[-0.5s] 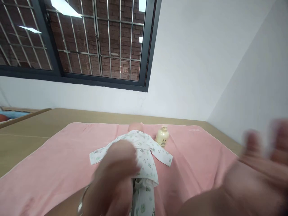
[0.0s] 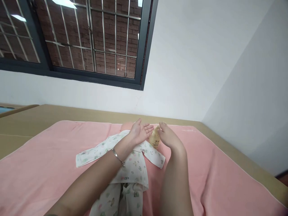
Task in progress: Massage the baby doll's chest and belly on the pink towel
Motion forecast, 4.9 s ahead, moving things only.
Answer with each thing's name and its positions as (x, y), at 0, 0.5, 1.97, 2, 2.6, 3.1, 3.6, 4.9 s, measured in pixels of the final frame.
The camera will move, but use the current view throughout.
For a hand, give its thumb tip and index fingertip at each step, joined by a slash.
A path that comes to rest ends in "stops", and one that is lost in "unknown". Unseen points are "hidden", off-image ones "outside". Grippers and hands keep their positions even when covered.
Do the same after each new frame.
left hand: (142, 119)/(150, 123) (135, 124)/(146, 130) unknown
right hand: (160, 128)/(157, 122) (150, 131)/(152, 128) outside/(75, 166) outside/(75, 166) unknown

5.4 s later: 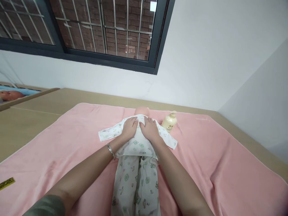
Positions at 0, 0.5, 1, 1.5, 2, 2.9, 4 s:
left hand: (137, 119)/(139, 118) (138, 123)/(138, 118) (137, 121)/(139, 120) (137, 121)/(138, 119) (137, 122)/(138, 120) (139, 125)/(137, 120) (139, 125)/(138, 120)
right hand: (141, 122)/(145, 117) (140, 123)/(144, 117) (141, 123)/(143, 118) (140, 124)/(142, 123) (142, 123)/(143, 123) (142, 123)/(143, 119) (142, 124)/(146, 117)

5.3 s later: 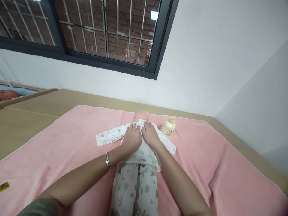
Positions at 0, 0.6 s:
left hand: (139, 133)/(139, 126) (137, 127)/(136, 122)

